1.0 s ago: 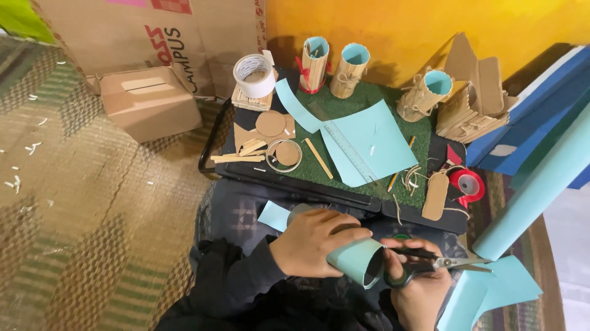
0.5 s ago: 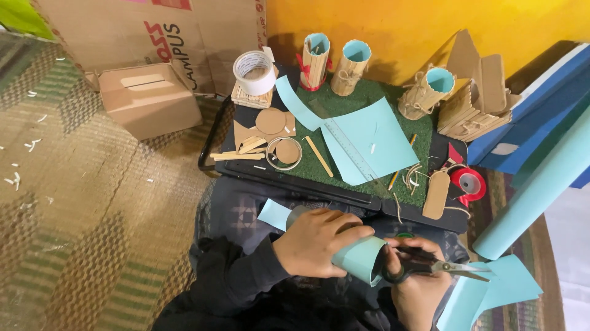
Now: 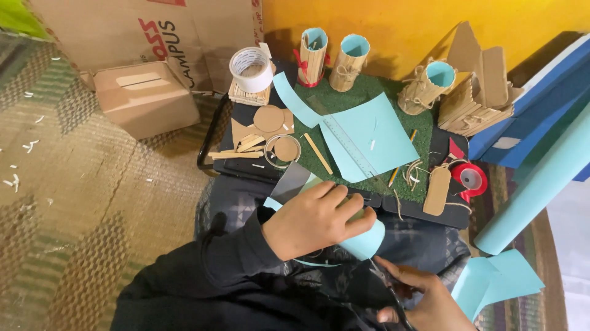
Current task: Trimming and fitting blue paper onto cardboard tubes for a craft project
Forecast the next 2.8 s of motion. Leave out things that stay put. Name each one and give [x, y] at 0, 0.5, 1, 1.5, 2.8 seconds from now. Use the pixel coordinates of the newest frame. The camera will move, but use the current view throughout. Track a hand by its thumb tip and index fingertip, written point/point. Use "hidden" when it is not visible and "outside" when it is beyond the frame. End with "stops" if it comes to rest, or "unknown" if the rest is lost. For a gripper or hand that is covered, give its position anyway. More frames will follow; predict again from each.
tube wrapped in blue paper: [330, 212] [333, 214] [335, 215] [332, 214] [335, 235]
black-handled scissors: [389, 290] [386, 290] [387, 292] [387, 290] [373, 303]
left hand: [351, 210]/[364, 204] [355, 215]/[365, 213] [356, 216]/[365, 217] [352, 213]/[364, 210] [358, 219]/[348, 240]
right hand: [375, 317]/[377, 265] [377, 312]/[370, 278] [379, 322]/[374, 283] [380, 321]/[376, 279] [373, 310]/[387, 272]

